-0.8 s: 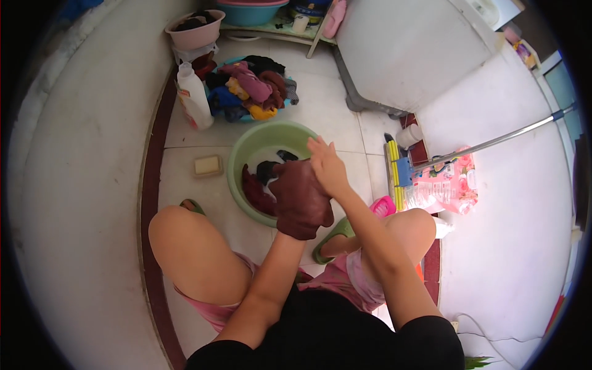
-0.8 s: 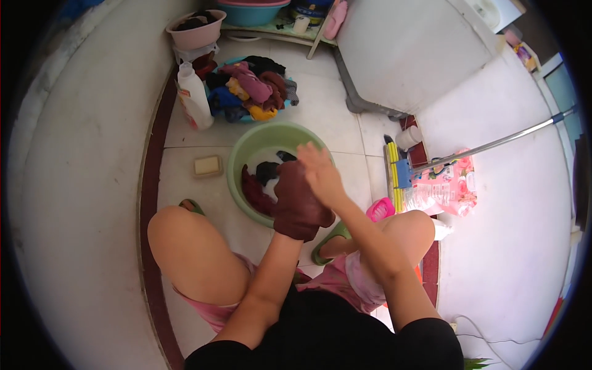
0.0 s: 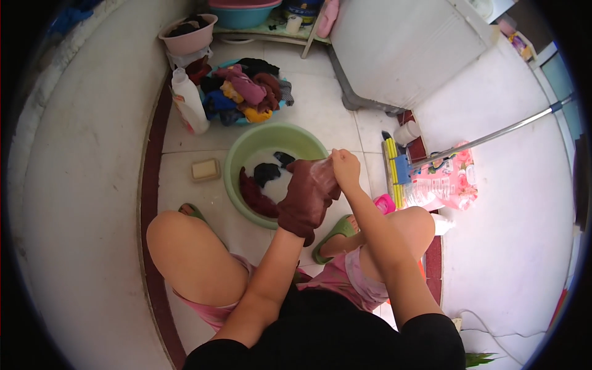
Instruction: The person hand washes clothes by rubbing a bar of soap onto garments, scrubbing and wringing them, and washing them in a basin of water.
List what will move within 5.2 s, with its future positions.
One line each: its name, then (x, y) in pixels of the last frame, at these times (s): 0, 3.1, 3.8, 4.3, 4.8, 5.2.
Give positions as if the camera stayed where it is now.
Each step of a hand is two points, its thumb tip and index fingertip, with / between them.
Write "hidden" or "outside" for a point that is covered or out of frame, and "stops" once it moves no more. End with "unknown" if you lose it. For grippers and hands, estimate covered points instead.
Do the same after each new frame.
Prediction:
brown garment: (307, 196) (310, 199) (280, 182) (305, 198) (301, 199) (310, 178)
left hand: (333, 180)/(329, 178) (320, 174)/(326, 175) (308, 163)/(307, 156) (322, 180)/(320, 174) (328, 172)/(329, 163) (333, 186)/(331, 177)
right hand: (337, 150)/(333, 158) (312, 156)/(316, 160) (304, 201)/(299, 197) (310, 133)/(315, 143) (311, 165)/(316, 174) (287, 196)/(298, 197)

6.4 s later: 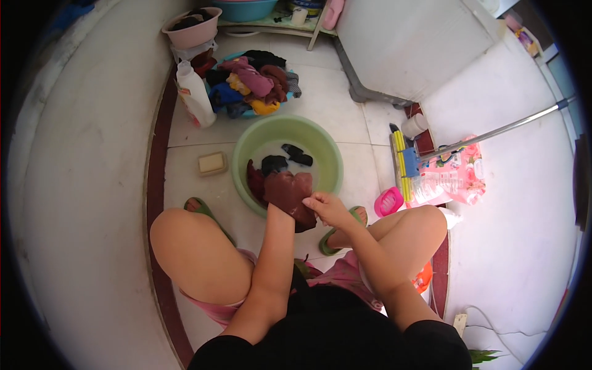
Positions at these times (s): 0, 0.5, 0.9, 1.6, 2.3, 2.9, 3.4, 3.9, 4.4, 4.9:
brown garment: (290, 196) (291, 191) (293, 197) (314, 176) (307, 185) (312, 168) (318, 187) (307, 190) (311, 190) (321, 187)
left hand: (302, 175)/(300, 162) (294, 163)/(311, 149) (298, 169)/(314, 157) (333, 168)/(334, 161) (336, 172)/(324, 174) (335, 173)/(330, 171) (339, 177)/(336, 174) (339, 180)/(338, 169) (341, 179)/(342, 165) (339, 180)/(345, 166)
right hand: (304, 199)/(310, 209) (286, 176)/(294, 169) (311, 173)/(315, 183) (360, 129)/(358, 136) (311, 151)/(316, 160) (292, 179)/(303, 185) (333, 134)/(336, 146) (297, 167)/(301, 175) (316, 157)/(319, 160) (351, 132)/(348, 140)

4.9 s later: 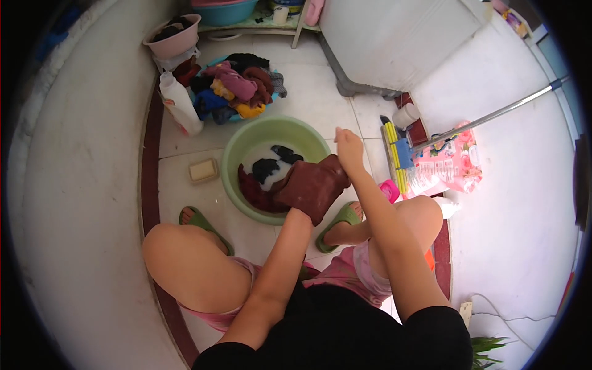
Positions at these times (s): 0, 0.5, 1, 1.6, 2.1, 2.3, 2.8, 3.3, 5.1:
brown garment: (312, 187) (300, 172) (303, 171) (288, 198) (298, 194) (301, 181) (287, 199) (295, 193) (293, 196)
small yellow soap piece: hidden hidden hidden (305, 189) hidden hidden hidden hidden (327, 219)
left hand: (329, 179)/(334, 164) (321, 178)/(324, 159) (319, 160)/(315, 141) (284, 169)/(285, 151) (310, 169)/(303, 168) (291, 167)/(281, 166) (303, 174)/(299, 175) (320, 167)/(320, 163) (299, 169)/(311, 162)
right hand: (338, 128)/(337, 137) (328, 136)/(327, 144) (318, 109)/(320, 124) (300, 153)/(297, 142) (310, 146)/(304, 141) (274, 206)/(266, 204) (299, 150)/(292, 146) (308, 156)/(303, 146) (306, 155)/(312, 161)

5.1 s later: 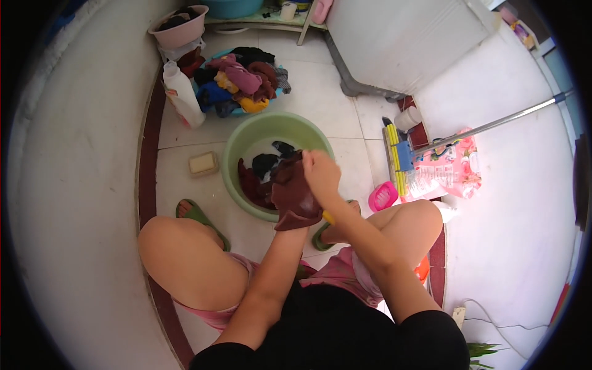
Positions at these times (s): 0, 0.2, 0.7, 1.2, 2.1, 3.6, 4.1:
brown garment: (294, 192) (291, 197) (281, 194) (290, 189) (304, 172) (268, 163) (284, 157)
small yellow soap piece: (328, 217) (311, 220) (263, 226) (263, 226) (263, 226) hidden hidden
left hand: (303, 164)/(315, 159) (287, 166)/(303, 165) (278, 168)/(303, 155) (294, 161)/(305, 149) (292, 166)/(309, 156) (253, 160)/(259, 148) (286, 160)/(286, 147)
right hand: (310, 151)/(316, 158) (289, 160)/(296, 167) (293, 159)/(301, 165) (298, 165)/(306, 158) (299, 143)/(312, 147) (281, 247)/(280, 242) (291, 176)/(297, 170)

